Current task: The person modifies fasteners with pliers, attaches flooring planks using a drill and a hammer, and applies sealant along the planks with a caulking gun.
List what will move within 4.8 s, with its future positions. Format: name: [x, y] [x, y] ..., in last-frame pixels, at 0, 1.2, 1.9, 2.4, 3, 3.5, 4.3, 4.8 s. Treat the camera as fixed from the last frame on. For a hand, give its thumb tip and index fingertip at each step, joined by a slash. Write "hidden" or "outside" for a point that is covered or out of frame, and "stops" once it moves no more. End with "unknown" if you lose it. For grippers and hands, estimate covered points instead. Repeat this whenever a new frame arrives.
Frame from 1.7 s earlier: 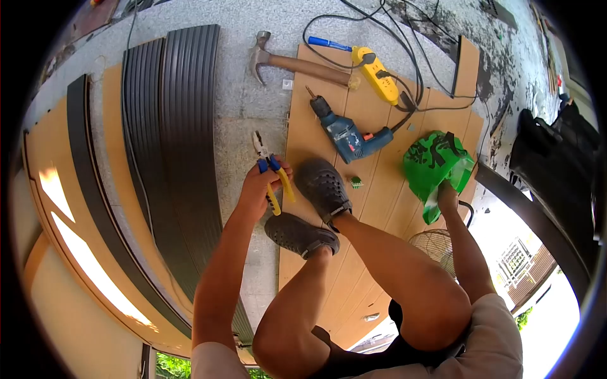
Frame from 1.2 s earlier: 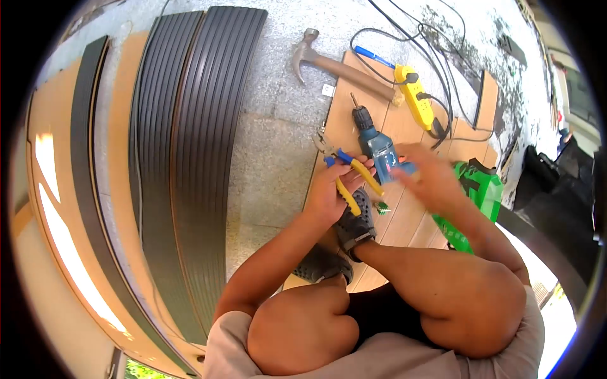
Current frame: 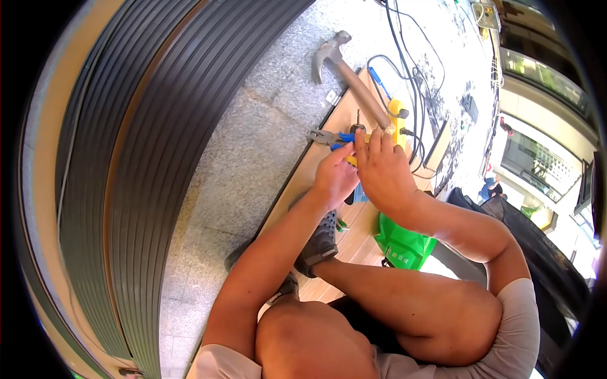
blue and yellow pliers: [340, 142] [371, 142] [425, 164] [424, 195] [421, 200] [432, 208] [426, 206] [417, 204]
small metal screw: hidden [336, 120] [429, 114] [418, 141] [422, 152] [435, 162] [431, 158] [424, 154]
left hand: [349, 145]/[362, 138] [385, 129]/[403, 135] [363, 163]/[366, 157] [436, 157]/[439, 150] [430, 154]/[430, 152] [438, 155]/[434, 159] [432, 143]/[427, 152] [425, 135]/[421, 148]
right hand: [372, 165]/[364, 129] [405, 180]/[404, 142] [418, 204]/[419, 167] [425, 241]/[414, 199] [428, 244]/[410, 209] [458, 248]/[406, 227] [449, 241]/[402, 219] [433, 237]/[398, 213]

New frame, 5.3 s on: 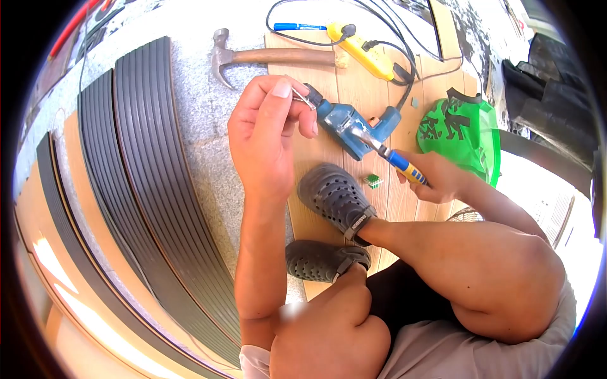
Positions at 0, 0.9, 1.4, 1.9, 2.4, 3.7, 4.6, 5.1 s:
blue electric drill: [347, 127] [347, 127] [347, 127] [347, 127] [347, 127] [347, 127] [360, 145] [357, 161]
small metal screw: [303, 98] hidden hidden hidden hidden [297, 156] hidden hidden
left hand: [277, 85]/[297, 92] [233, 85]/[235, 86] [225, 161]/[221, 160] [237, 188]/[230, 183] [244, 189]/[236, 187] [302, 162]/[307, 162] [252, 141]/[266, 142] [248, 137]/[262, 139]
right hand: [417, 187]/[391, 159] [404, 174]/[407, 159] [468, 130]/[467, 136] [444, 131]/[447, 138] [467, 134]/[472, 137] [366, 147]/[348, 123] [392, 183]/[379, 134] [402, 192]/[377, 144]

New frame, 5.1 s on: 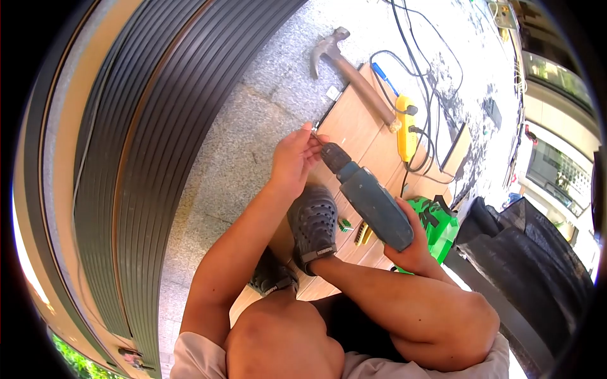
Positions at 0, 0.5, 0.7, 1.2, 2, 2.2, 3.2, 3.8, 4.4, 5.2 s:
blue electric drill: [372, 202] [374, 207] [378, 195] [380, 174] [369, 164] [369, 169] [350, 145] [348, 143] [347, 145] [352, 155]
left hand: [307, 123]/[314, 134] [314, 136]/[322, 143] [319, 135]/[329, 140] [316, 134]/[328, 137] [314, 131]/[326, 135] [312, 130]/[325, 136] [411, 183]/[394, 139] [408, 179]/[391, 137] [407, 182]/[388, 140] [397, 197]/[387, 153]
right hand: [387, 243]/[397, 199] [401, 241]/[396, 196] [404, 234]/[398, 186] [408, 213]/[396, 152] [396, 218]/[383, 144] [394, 223]/[384, 149] [390, 203]/[397, 146] [387, 204]/[394, 146] [390, 212]/[393, 149] [408, 170]/[398, 190]

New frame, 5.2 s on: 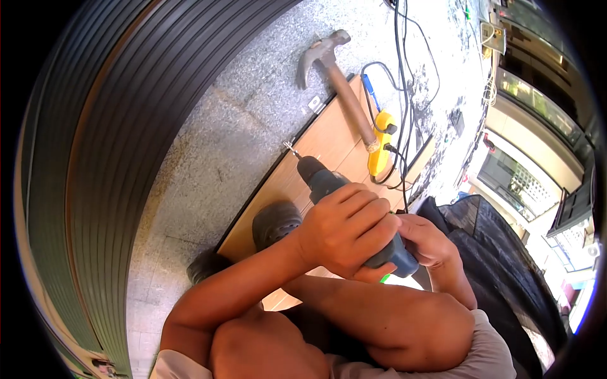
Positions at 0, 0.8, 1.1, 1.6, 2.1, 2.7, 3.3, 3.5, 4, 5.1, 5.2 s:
blue electric drill: [341, 197] [342, 186] [340, 183] [337, 182] [333, 170] [346, 181] [366, 207] [381, 207] [357, 220] [345, 197] [344, 196]
left hand: [393, 262]/[391, 218] [409, 251]/[395, 200] [408, 249]/[392, 194] [392, 237]/[376, 184] [387, 219]/[367, 170] [386, 221]/[370, 171] [332, 228]/[322, 195] [255, 234]/[250, 219] [215, 249]/[215, 236] unknown
right hand: [393, 214]/[378, 228] [393, 258]/[397, 184] [391, 253]/[395, 178] [385, 242]/[382, 165] [386, 230]/[374, 155] [384, 225]/[372, 154] [388, 241]/[387, 189] [389, 253]/[403, 208] [358, 247]/[376, 231] unknown

